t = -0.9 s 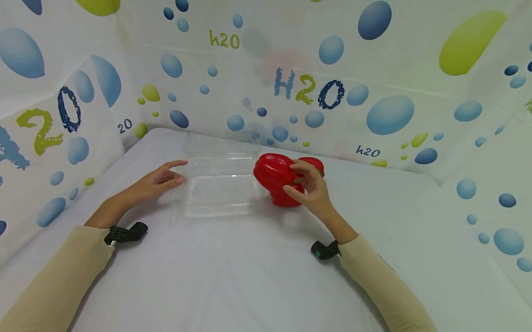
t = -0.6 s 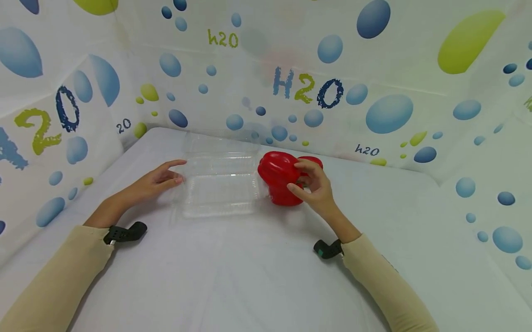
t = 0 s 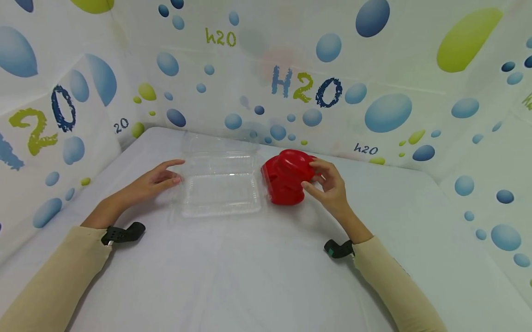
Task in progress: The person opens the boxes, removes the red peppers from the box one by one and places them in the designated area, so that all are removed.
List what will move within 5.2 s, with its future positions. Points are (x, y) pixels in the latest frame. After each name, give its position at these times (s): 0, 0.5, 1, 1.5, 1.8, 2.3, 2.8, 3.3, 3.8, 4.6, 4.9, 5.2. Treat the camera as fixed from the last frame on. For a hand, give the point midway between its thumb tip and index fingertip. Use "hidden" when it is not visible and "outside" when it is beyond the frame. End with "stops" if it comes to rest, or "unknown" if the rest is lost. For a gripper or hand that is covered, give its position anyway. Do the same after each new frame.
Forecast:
red bell pepper: (296, 168) (303, 170) (310, 172) (317, 173) (321, 175) (322, 176) (320, 181) (320, 184) stops
right hand: (302, 175) (310, 175) (317, 177) (324, 178) (326, 178) (327, 179) (325, 182) (324, 184) stops

